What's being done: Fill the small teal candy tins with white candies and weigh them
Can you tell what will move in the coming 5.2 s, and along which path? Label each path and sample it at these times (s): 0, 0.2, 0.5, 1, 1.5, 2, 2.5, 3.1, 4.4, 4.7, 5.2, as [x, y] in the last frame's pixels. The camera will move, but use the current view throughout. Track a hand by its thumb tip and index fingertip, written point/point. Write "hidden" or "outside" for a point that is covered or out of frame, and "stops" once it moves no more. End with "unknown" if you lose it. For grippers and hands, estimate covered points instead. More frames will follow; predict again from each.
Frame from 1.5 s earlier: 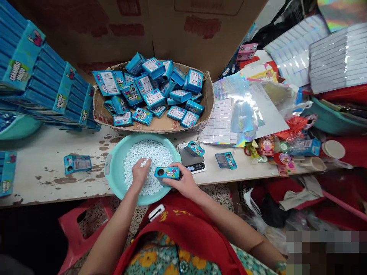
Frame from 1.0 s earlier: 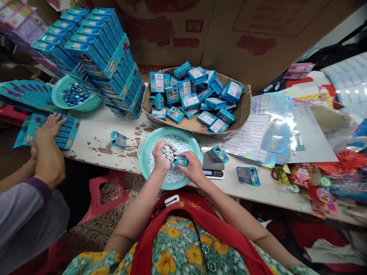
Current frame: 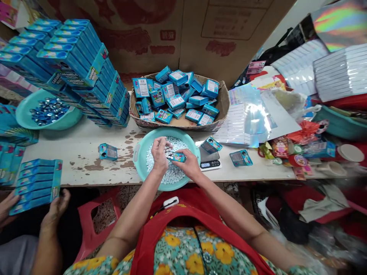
teal candy tin: [176, 157] [177, 157] [182, 155] [189, 149] [177, 157] [176, 153] [179, 153] [175, 153] [211, 146] stops
teal candy tin: [211, 146] [211, 146] [211, 146] [211, 146] [211, 146] [211, 146] [211, 146] [211, 146] [121, 136] [104, 150] [108, 151]
left hand: [164, 139]/[166, 140] [168, 138]/[171, 145] [164, 136]/[168, 141] [183, 158]/[179, 156] [164, 139]/[165, 142] [163, 132]/[166, 137] [165, 131]/[167, 136] [163, 130]/[166, 135] [132, 134]/[114, 127] [126, 141]/[114, 144] [183, 155]/[182, 152]
right hand: [173, 160]/[175, 153] [175, 160]/[175, 152] [179, 160]/[181, 152] [186, 153]/[189, 145] [175, 160]/[175, 152] [173, 157]/[174, 148] [174, 155]/[176, 147] [172, 156]/[174, 147] [210, 147]/[214, 142] [229, 152]/[231, 148] [236, 157]/[237, 155]

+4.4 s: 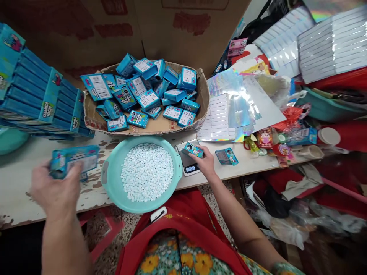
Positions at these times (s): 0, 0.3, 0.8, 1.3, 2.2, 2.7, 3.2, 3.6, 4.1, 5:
teal candy tin: [194, 150] [192, 150] [192, 150] [193, 149] [145, 174] [92, 183] [42, 191] stops
teal candy tin: [75, 161] [65, 175] [72, 175] stops
teal candy tin: [227, 157] [227, 157] [227, 157] [227, 157] [227, 157] [229, 157] [206, 150] [194, 150] [194, 150] [198, 147]
left hand: [84, 161]/[55, 156] [92, 159]/[75, 166] [163, 166]/[162, 161] [153, 166]/[152, 164] [134, 180]/[144, 164] unknown
right hand: [191, 154]/[196, 146] [212, 158]/[215, 152] [220, 163]/[222, 159] [192, 154]/[196, 146] [142, 180]/[142, 168] [217, 157]/[243, 152] [203, 154]/[209, 147] [210, 155]/[219, 145] [224, 161]/[227, 156] [196, 150]/[201, 142]

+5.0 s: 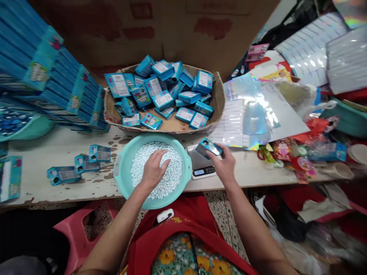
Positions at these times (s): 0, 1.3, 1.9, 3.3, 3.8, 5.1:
teal candy tin: [210, 148] [42, 175] stops
teal candy tin: [151, 121] [149, 126] [183, 166] [160, 169] [162, 166] [159, 167]
left hand: [169, 160]/[169, 150] [98, 179]/[96, 172] [166, 166]/[164, 166] [139, 150]/[142, 153] [141, 149]/[146, 151] [134, 146]/[138, 151]
right hand: [208, 152]/[213, 144] [151, 141]/[150, 117] [181, 165]/[181, 159] [156, 172]/[157, 164] [160, 172]/[163, 162] [156, 171]/[157, 162]

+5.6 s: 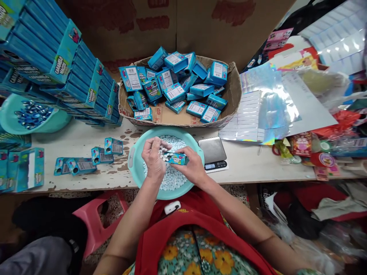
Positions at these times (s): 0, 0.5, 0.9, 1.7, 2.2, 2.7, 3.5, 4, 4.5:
teal candy tin: [176, 159] [175, 157] [176, 154] [216, 144] stops
teal candy tin: [197, 108] [197, 108] [197, 108] [200, 105] [194, 103] [242, 144] [261, 158] [268, 163] [269, 166]
left hand: [158, 138]/[160, 142] [163, 139]/[164, 142] [162, 136]/[163, 142] [207, 109]/[194, 100] [198, 108]/[190, 100] [192, 144]/[190, 141] [207, 144]/[207, 146] [222, 138]/[225, 140] [193, 141]/[192, 141]
right hand: [172, 163]/[175, 154] [173, 161]/[176, 152] [175, 158]/[179, 149] [233, 145]/[242, 136] [251, 134]/[252, 128] [255, 145]/[248, 134] [272, 158]/[269, 152] [279, 162]/[275, 157] [280, 165]/[276, 161]

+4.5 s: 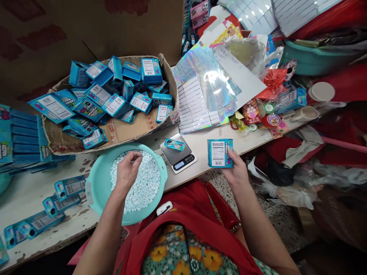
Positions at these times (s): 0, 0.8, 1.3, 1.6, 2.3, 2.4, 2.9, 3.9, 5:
teal candy tin: [174, 144] [174, 144] [177, 146] [173, 145] [51, 229] [45, 229] [42, 230] hidden hidden
teal candy tin: [220, 153] [215, 156] [219, 155] [207, 155] [147, 177] [143, 179] [152, 172] [129, 188] [124, 182]
left hand: [142, 157]/[143, 156] [141, 177]/[142, 178] [171, 145]/[172, 140] [171, 151]/[171, 141] [47, 230]/[30, 241] [48, 226]/[28, 237] [141, 174]/[131, 174] [90, 178]/[99, 181] [88, 176]/[102, 175]
right hand: [227, 150]/[225, 146] [221, 154]/[220, 149] [226, 151]/[223, 147] [215, 153]/[214, 146] [147, 176]/[149, 167] [143, 179]/[146, 169] [148, 176]/[153, 162] [128, 193]/[125, 183] [125, 186]/[121, 177]

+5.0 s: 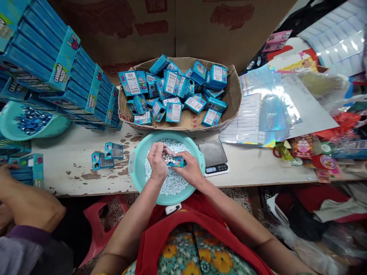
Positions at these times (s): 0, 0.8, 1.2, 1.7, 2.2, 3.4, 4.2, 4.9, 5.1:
teal candy tin: [175, 161] [186, 156] [178, 161] [176, 167] [179, 163] [179, 168] [224, 146] stops
teal candy tin: [174, 112] [174, 112] [174, 112] [174, 112] [174, 112] [174, 112] [181, 119] [190, 158] [194, 161]
left hand: [162, 143]/[167, 147] [181, 166]/[182, 162] [163, 151]/[162, 152] [154, 146]/[157, 153] [158, 144]/[161, 150] [164, 147]/[170, 156] [177, 118]/[177, 108] [175, 166]/[171, 159] [170, 168]/[158, 162]
right hand: [173, 165]/[173, 156] [183, 159]/[186, 151] [176, 166]/[178, 158] [172, 170]/[173, 161] [174, 169]/[176, 160] [175, 172]/[177, 162] [222, 149]/[227, 143] [186, 165]/[193, 154] [186, 166]/[191, 155]

